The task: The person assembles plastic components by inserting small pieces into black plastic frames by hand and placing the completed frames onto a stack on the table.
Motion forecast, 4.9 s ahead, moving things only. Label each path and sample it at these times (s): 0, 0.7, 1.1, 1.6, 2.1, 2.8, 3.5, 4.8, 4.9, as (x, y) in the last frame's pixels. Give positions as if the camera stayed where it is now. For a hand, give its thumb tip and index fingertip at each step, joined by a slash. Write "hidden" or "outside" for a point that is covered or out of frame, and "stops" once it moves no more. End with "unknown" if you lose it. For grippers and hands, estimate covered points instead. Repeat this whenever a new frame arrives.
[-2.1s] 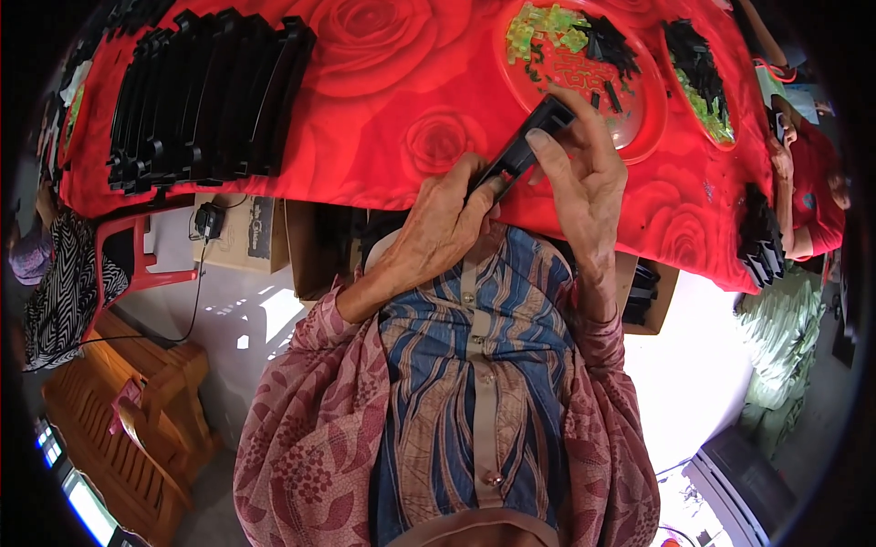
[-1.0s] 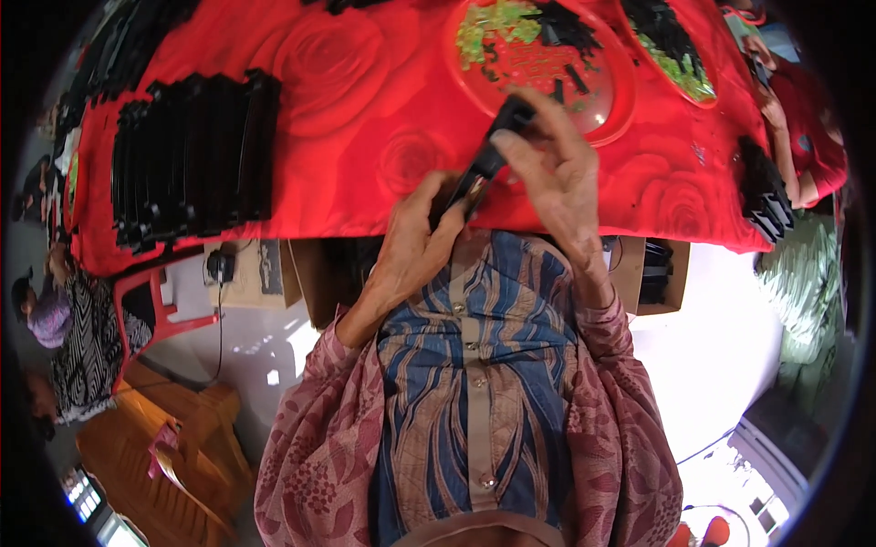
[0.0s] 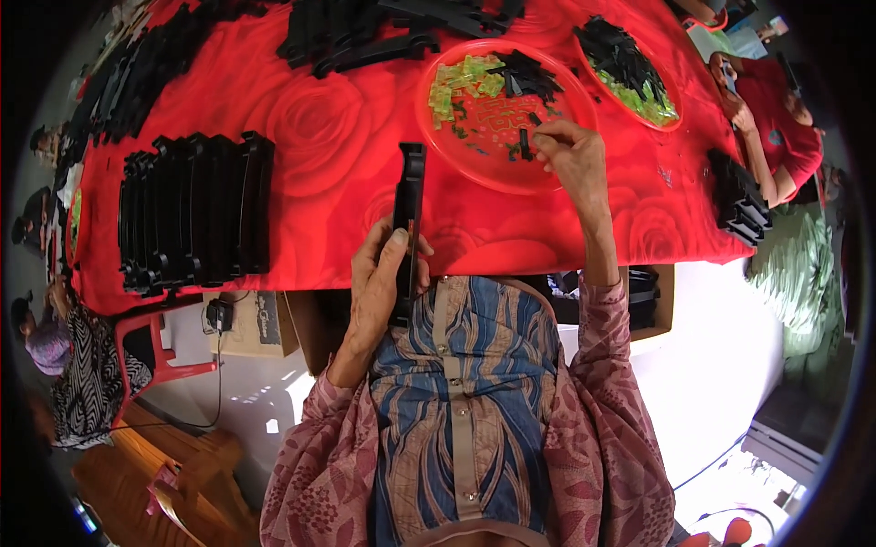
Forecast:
long black plastic frame: (407, 232) (415, 228) (418, 226) (417, 217) (442, 182) (425, 191) (427, 199) (434, 278) (429, 276)
small black plastic strip: (524, 142) (526, 151) (521, 151) (515, 150) (487, 182) (464, 211) (471, 227) (430, 286) (423, 287)
left hand: (401, 230)/(412, 217) (413, 231)/(419, 216) (413, 232)/(421, 216) (436, 234)/(426, 218) (473, 197)/(455, 182) (456, 223)/(427, 190) (455, 234)/(428, 200) (423, 307)/(441, 263) (417, 315)/(434, 262)
right hand: (537, 139)/(533, 135) (534, 129)/(531, 130) (534, 136)/(534, 138) (529, 145)/(523, 142) (505, 164)/(495, 152) (480, 198)/(481, 186) (489, 224)/(491, 217) (452, 261)/(457, 262) (447, 261)/(452, 261)

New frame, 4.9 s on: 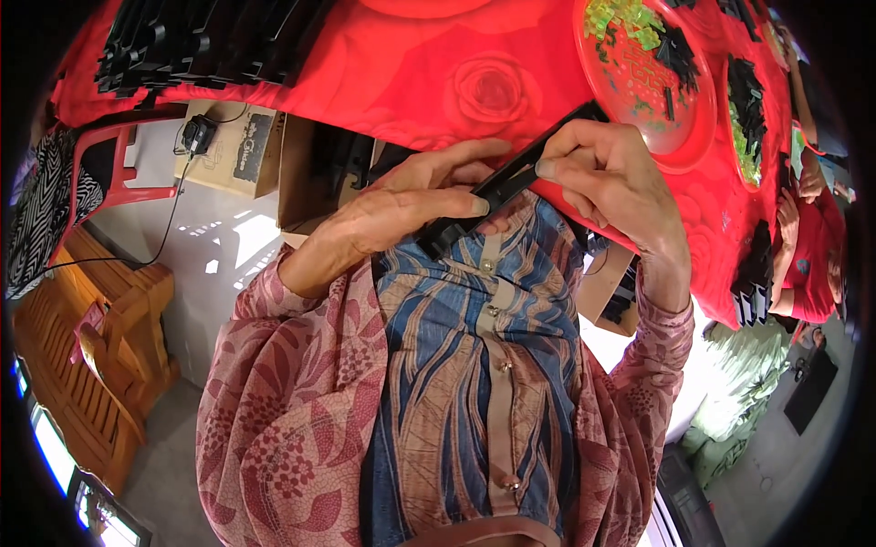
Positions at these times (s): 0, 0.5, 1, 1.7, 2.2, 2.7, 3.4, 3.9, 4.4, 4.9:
long black plastic frame: (512, 176) (512, 156) (506, 157) (506, 143) (513, 148) (514, 143) (523, 163) (515, 187) (514, 184) (502, 189)
small black plastic strip: (511, 187) (515, 168) (507, 172) (513, 158) (516, 165) hidden hidden hidden hidden hidden
left hand: (482, 215)/(515, 163) (479, 189)/(510, 150) (469, 191)/(502, 161) (489, 171)/(504, 154) (499, 168)/(498, 157) (511, 160)/(504, 148) (507, 168)/(513, 162) (514, 199)/(509, 183) (515, 197)/(505, 182) (495, 201)/(487, 180)
right hand: (545, 172)/(546, 175) (550, 158)/(549, 164) (542, 159)/(548, 162) (533, 152)/(551, 151) (538, 157)/(554, 162) (537, 156)/(552, 159) (620, 145)/(649, 101) (558, 208)/(557, 189) (558, 202)/(555, 187) (539, 207)/(544, 186)

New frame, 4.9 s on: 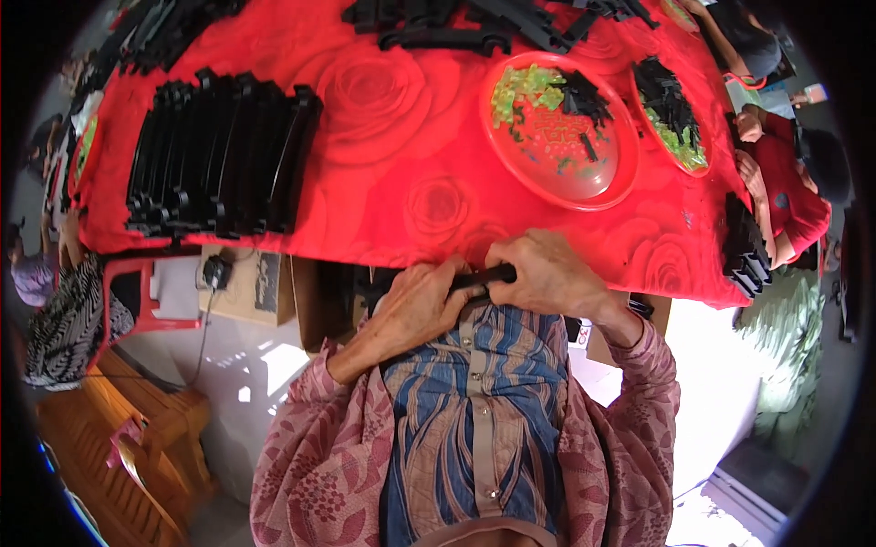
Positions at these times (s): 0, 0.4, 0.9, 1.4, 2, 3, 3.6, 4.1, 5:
long black plastic frame: (468, 280) (470, 285) (465, 283) (467, 283) (473, 288) (481, 184) (479, 196) (482, 209) (496, 222)
left hand: (466, 291)/(457, 276) (461, 294)/(458, 280) (460, 293)/(464, 275) (460, 293)/(462, 275) (457, 300)/(454, 282) (473, 198)/(480, 203) (473, 202)/(467, 209) (471, 219)/(471, 206) (489, 240)/(484, 214)
right hand: (499, 285)/(500, 266) (498, 296)/(503, 285) (491, 296)/(500, 284) (488, 299)/(493, 285) (489, 305)/(490, 287) (549, 199)/(545, 182) (551, 205)/(548, 185) (510, 219)/(512, 205) (509, 235)/(509, 222)

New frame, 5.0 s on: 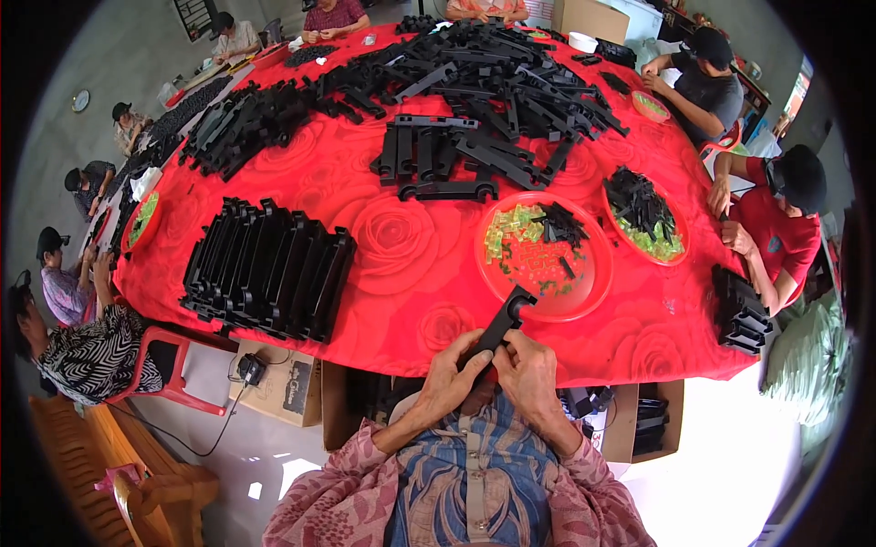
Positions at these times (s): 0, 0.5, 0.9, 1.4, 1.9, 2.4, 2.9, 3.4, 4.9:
long black plastic frame: (491, 338) (487, 347) (488, 347) (484, 346) (472, 333) (485, 339) (486, 336) (478, 341) (172, 238)
left hand: (485, 353)/(483, 333) (487, 354)/(485, 333) (486, 352)/(489, 332) (481, 342)/(489, 331) (461, 323)/(476, 327) (483, 343)/(483, 330) (481, 347)/(481, 324) (479, 346)/(486, 324) (165, 238)/(166, 230)
right hand: (501, 347)/(501, 337) (503, 346)/(502, 340) (503, 345)/(504, 338) (502, 345)/(499, 338) (496, 349)/(496, 338) (483, 366)/(494, 355) (477, 365)/(491, 359) (473, 371)/(483, 365) (516, 337)/(521, 337)

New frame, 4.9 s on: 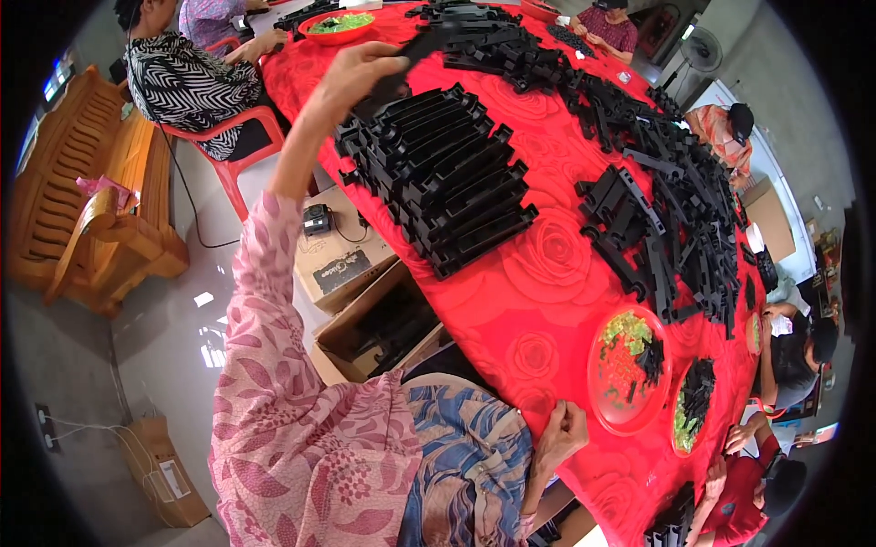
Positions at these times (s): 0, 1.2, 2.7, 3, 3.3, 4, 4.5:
long black plastic frame: (615, 261) (615, 261) (582, 303) (564, 333) (554, 348) (539, 361) (545, 359)
left hand: (403, 59)/(400, 53) (440, 59)/(436, 53) (602, 274)/(599, 294) (576, 295)/(579, 317) (565, 319)/(574, 336) (534, 343)/(545, 353) (537, 353)/(545, 360)
right hand: (562, 403)/(563, 406) (555, 402)/(559, 405) (549, 402)/(555, 404) (551, 402)/(559, 404) (553, 402)/(560, 404) (623, 334)/(631, 331) (608, 328)/(617, 326)

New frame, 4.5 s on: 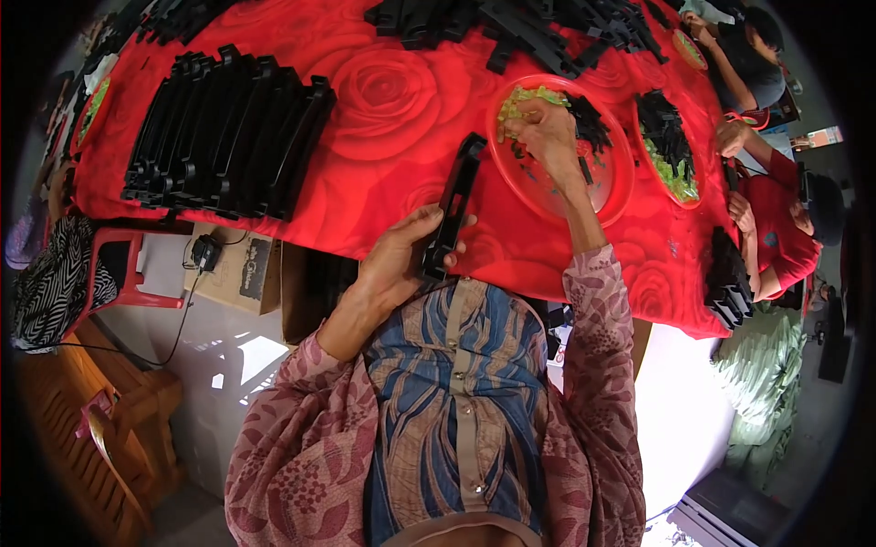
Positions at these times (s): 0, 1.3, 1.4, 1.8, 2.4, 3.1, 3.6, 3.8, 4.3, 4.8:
long black plastic frame: (453, 206) (479, 208) (480, 209) (482, 212) (480, 207) (478, 203) (480, 213) stops
left hand: (435, 210)/(454, 207) (469, 231)/(476, 224) (472, 235)/(476, 225) (474, 246)/(476, 230) (474, 253)/(471, 234) (468, 247)/(468, 225) (470, 248)/(474, 231) (471, 249)/(475, 233) (475, 250)/(481, 230) (479, 240)/(479, 233)
right hand: (511, 122)/(521, 112) (501, 209)/(506, 202) (501, 209)/(506, 201) (499, 214)/(504, 207) (495, 233)/(501, 223) (489, 239)/(493, 233) (499, 226)/(502, 217) (505, 223)/(506, 215) (502, 229)/(500, 216) (496, 235)/(498, 218)

